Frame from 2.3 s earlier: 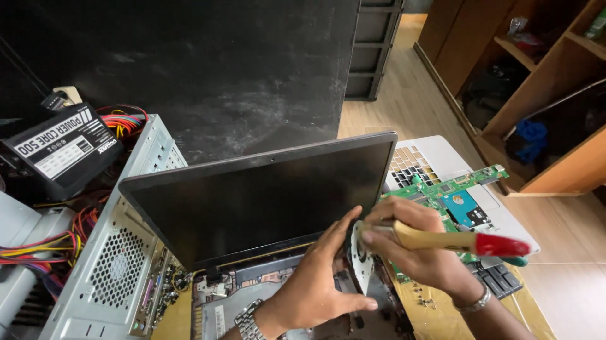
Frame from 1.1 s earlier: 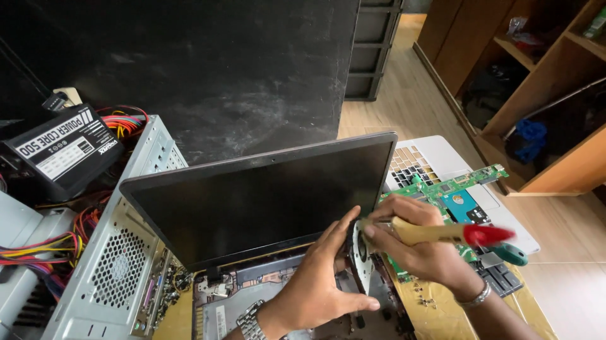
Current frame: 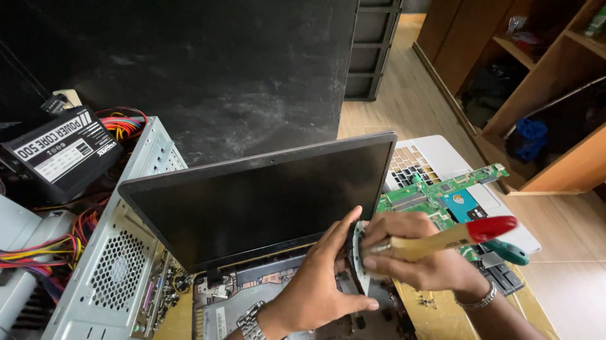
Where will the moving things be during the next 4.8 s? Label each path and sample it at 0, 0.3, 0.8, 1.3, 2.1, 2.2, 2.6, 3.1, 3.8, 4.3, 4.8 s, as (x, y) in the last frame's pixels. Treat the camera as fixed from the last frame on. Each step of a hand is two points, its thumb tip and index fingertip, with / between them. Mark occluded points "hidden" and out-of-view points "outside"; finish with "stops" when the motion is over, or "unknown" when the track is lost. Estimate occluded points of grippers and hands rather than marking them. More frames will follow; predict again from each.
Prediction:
silver laptop cooling fan: (358, 257) (359, 257) (363, 257) (364, 258) (362, 256) (357, 252) (345, 238) (333, 231) (333, 231) (326, 233) (328, 235)
wooden paintbrush with red tip: (436, 243) (437, 245) (445, 234) (450, 234) (451, 236) (460, 229) (439, 244) (450, 250) (435, 229) (442, 242) (418, 254)
left hand: (378, 304)/(361, 208) (377, 306)/(361, 209) (381, 309)/(360, 209) (386, 310)/(363, 209) (380, 313)/(361, 206) (375, 303)/(350, 199) (375, 287)/(337, 193) (367, 282)/(321, 185) (366, 279)/(317, 186) (333, 231)/(334, 203) (336, 235)/(339, 209)
right hand: (361, 261)/(364, 255) (362, 263)/(367, 254) (367, 225)/(374, 218) (369, 232)/(374, 224) (381, 240)/(376, 233) (390, 213)/(385, 202) (364, 239)/(367, 224) (371, 242)/(372, 233) (376, 244)/(376, 247) (368, 234)/(371, 233) (347, 266)/(357, 259)

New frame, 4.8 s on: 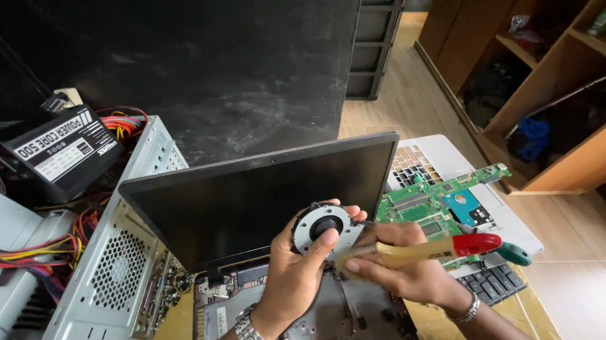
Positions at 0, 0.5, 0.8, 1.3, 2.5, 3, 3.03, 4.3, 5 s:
silver laptop cooling fan: (328, 232) (327, 232) (331, 239) (339, 262) (342, 265) (338, 257) (338, 258) (361, 287) (344, 260)
wooden paintbrush with red tip: (419, 252) (440, 244) (425, 257) (438, 234) (447, 228) (429, 233) (427, 234) (436, 225) (442, 220)
left hand: (335, 232)/(339, 206) (332, 231)/(339, 204) (333, 227)/(341, 209) (348, 230)/(350, 230) (352, 242)/(342, 206) (339, 229)/(336, 205) (340, 230)/(337, 204) (380, 284)/(373, 230) (355, 250)/(338, 200)
right hand: (347, 263)/(357, 257) (369, 236)/(369, 228) (365, 292)/(363, 272) (378, 256)/(380, 245) (393, 256)/(397, 254) (364, 250)/(360, 239) (365, 249)/(363, 243) (375, 254)/(383, 257) (382, 251)/(388, 252)

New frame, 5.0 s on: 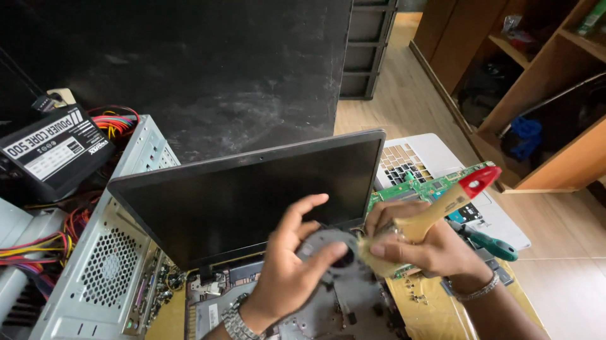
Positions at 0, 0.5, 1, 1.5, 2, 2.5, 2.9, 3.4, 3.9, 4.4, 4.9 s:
silver laptop cooling fan: (333, 257) (330, 238) (329, 245) (332, 264) (335, 267) (330, 260) (335, 252) (332, 253) (331, 248) (326, 247) (326, 232)
wooden paintbrush with red tip: (428, 217) (423, 220) (411, 228) (420, 260) (408, 271) (415, 263) (415, 284) (415, 263) (438, 252) (420, 261) (423, 271)
left hand: (344, 247)/(328, 198) (343, 241)/(327, 204) (357, 273)/(342, 209) (339, 274)/(353, 222) (337, 275)/(353, 219) (330, 271)/(355, 222) (368, 292)/(344, 211) (354, 286)/(348, 214) (358, 266)/(348, 209) (344, 266)/(346, 204) (334, 244)/(328, 226)
right hand: (369, 248)/(376, 249) (359, 241)/(353, 235) (348, 237)/(346, 213) (345, 249)/(355, 240) (343, 276)/(344, 263) (344, 236)/(358, 234) (352, 259)/(362, 260) (347, 237)/(361, 237) (373, 215)/(388, 210) (360, 219)/(371, 210) (362, 229)/(369, 215)

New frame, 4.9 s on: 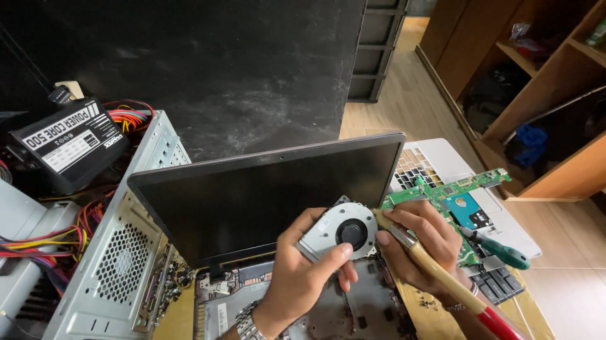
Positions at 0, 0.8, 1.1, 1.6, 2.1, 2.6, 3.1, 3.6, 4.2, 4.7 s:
silver laptop cooling fan: (343, 233) (339, 240) (339, 240) (341, 242) (342, 243) (343, 243) (341, 242) (336, 241) (337, 243) (347, 250)
wooden paintbrush with red tip: (443, 276) (392, 296) (404, 302) (402, 301) (396, 304) (403, 308) (397, 312) (393, 314) (392, 314) (405, 312)
left hand: (351, 246)/(344, 227) (333, 241)/(339, 200) (331, 239)/(340, 203) (333, 240)/(342, 205) (334, 242)/(343, 207) (335, 238)/(347, 209) (331, 238)/(342, 207) (322, 235)/(333, 206) (324, 236)/(334, 208) (337, 247)/(350, 218)
right hand: (380, 231)/(388, 217) (381, 253)/(361, 230) (382, 274)/(378, 266) (384, 260)/(370, 252) (370, 261)/(360, 245) (375, 275)/(373, 272) (371, 276)/(363, 269) (371, 278)/(357, 268) (371, 277)/(356, 269) (380, 277)/(382, 281)

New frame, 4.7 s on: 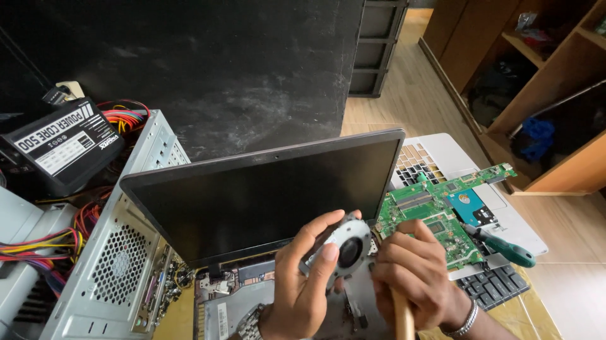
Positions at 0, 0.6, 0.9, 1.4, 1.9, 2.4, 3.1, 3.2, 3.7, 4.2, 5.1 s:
silver laptop cooling fan: (343, 249) (332, 241) (339, 240) (343, 235) (349, 240) (346, 247) (357, 247) (362, 251) (345, 252) (348, 249) (351, 260)
wooden paintbrush with red tip: (402, 312) (403, 321) (430, 296) (413, 299) (414, 290) (433, 281) (446, 213) (446, 218) (437, 263) (438, 291) (425, 288)
left hand: (333, 247)/(346, 216) (318, 235)/(331, 206) (333, 234)/(341, 204) (342, 236)/(349, 204) (356, 249)/(361, 207) (348, 248)/(364, 219) (352, 234)/(342, 196) (354, 237)/(358, 203) (340, 239)/(361, 210) (351, 306)/(363, 208) (345, 284)/(366, 212)
right hand: (377, 277)/(380, 280) (375, 280)/(376, 285) (392, 257)/(391, 231) (366, 271)/(362, 258) (373, 256)/(373, 241) (373, 231)/(381, 227) (415, 229)/(398, 220) (414, 236)/(392, 223) (366, 235)/(369, 228) (363, 279)/(358, 263) (378, 268)/(366, 246)

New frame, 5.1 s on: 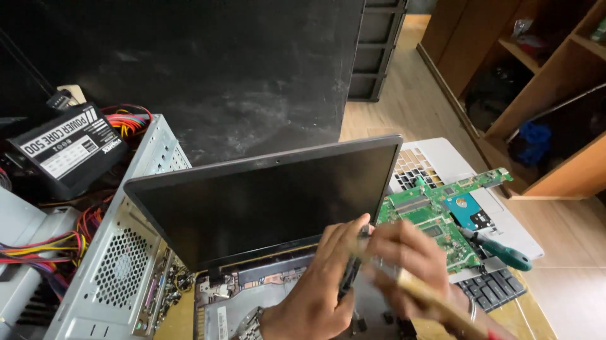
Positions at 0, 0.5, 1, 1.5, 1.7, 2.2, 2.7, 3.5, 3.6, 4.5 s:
silver laptop cooling fan: (352, 266) (351, 270) (350, 254) (337, 252) (335, 250) (336, 252) (347, 263) (340, 254) (341, 247) (344, 248)
wooden paintbrush with red tip: (426, 295) (428, 305) (412, 317) (406, 316) (365, 326) (403, 311) (357, 329) (403, 290) (399, 312) (413, 292)
left hand: (347, 290)/(367, 218) (347, 293)/(372, 225) (356, 264)/(362, 223) (317, 251)/(351, 216) (311, 250)/(348, 215) (310, 242)/(344, 201) (317, 248)/(375, 230) (360, 266)/(357, 209) (349, 254)/(354, 205) (354, 255)/(362, 212)
right hand: (380, 274)/(368, 252) (382, 281)/(371, 269) (375, 302)/(360, 273) (358, 287)/(357, 278) (344, 326)/(332, 298) (349, 275)/(351, 257) (337, 320)/(338, 305) (359, 251)/(358, 233) (356, 269)/(351, 256) (366, 242)/(369, 232)

